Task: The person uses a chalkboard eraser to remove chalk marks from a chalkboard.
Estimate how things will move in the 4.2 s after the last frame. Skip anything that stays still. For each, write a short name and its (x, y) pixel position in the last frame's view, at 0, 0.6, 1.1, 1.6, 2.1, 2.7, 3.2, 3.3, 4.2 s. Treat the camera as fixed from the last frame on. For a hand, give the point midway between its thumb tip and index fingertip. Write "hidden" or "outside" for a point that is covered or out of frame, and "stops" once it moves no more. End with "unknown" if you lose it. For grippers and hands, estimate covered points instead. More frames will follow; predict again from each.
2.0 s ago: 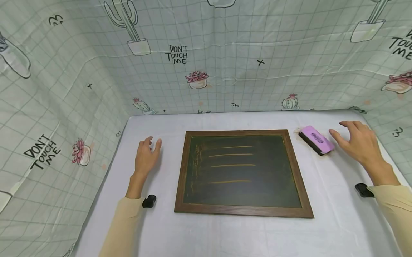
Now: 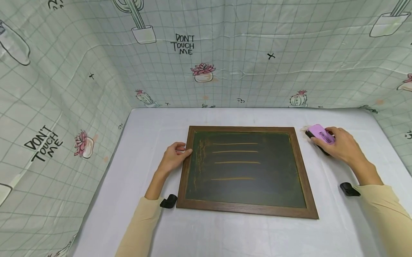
purple chalkboard eraser: (321, 137) (321, 136) (320, 134) (311, 130) (300, 130) (287, 133) (278, 136) (276, 137) (266, 139)
right hand: (319, 135) (319, 135) (318, 134) (310, 131) (299, 133) (286, 135) (276, 137) (273, 138) (263, 140)

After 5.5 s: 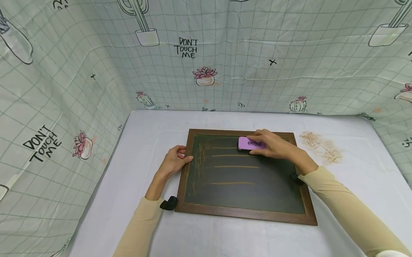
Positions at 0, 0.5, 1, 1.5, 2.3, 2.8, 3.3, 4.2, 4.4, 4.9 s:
purple chalkboard eraser: (252, 144) (245, 144) (239, 145) (232, 145) (222, 145) (219, 144) (226, 144) (239, 144) (242, 144) (251, 144)
right hand: (250, 145) (243, 145) (236, 146) (230, 147) (219, 146) (217, 146) (224, 146) (238, 145) (241, 145) (249, 145)

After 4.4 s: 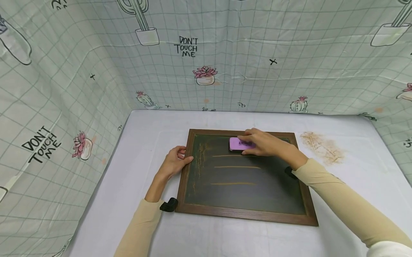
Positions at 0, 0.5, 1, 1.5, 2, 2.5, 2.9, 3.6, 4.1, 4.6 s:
purple chalkboard eraser: (243, 144) (251, 144) (260, 145) (269, 146) (273, 149) (272, 154) (270, 154) (263, 153) (256, 152) (250, 152)
right hand: (241, 145) (249, 145) (258, 146) (266, 147) (271, 150) (269, 155) (267, 155) (260, 154) (253, 154) (248, 153)

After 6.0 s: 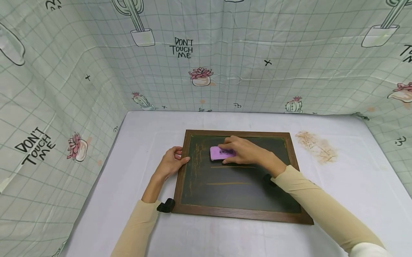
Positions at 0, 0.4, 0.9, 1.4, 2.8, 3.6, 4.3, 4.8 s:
purple chalkboard eraser: (224, 153) (217, 154) (220, 154) (228, 154) (258, 155) (268, 156) (277, 164) (271, 166)
right hand: (222, 155) (216, 155) (219, 155) (227, 155) (255, 156) (265, 157) (273, 165) (269, 168)

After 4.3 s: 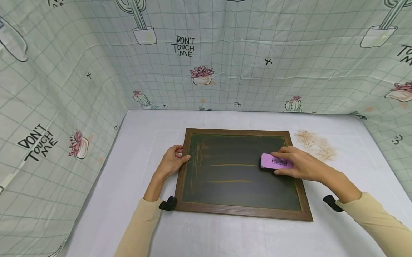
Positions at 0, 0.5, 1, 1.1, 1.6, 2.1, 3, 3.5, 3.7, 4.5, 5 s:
purple chalkboard eraser: (277, 162) (271, 164) (264, 164) (263, 164) (253, 163) (246, 164) (232, 164) (223, 165) (221, 165) (230, 165) (240, 165)
right hand: (273, 164) (269, 166) (262, 166) (260, 166) (250, 165) (243, 164) (230, 165) (222, 166) (219, 166) (228, 166) (237, 165)

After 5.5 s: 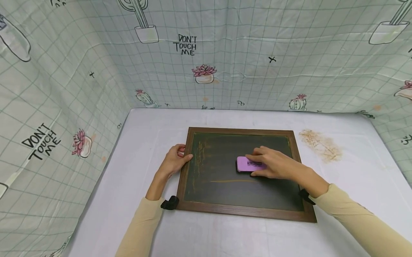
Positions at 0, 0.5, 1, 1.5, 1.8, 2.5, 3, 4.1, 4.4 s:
purple chalkboard eraser: (252, 164) (263, 166) (274, 168) (275, 171) (274, 176) (270, 180) (263, 180) (246, 181) (241, 181)
right hand: (250, 166) (260, 167) (271, 169) (272, 171) (270, 177) (267, 180) (261, 181) (243, 182) (238, 182)

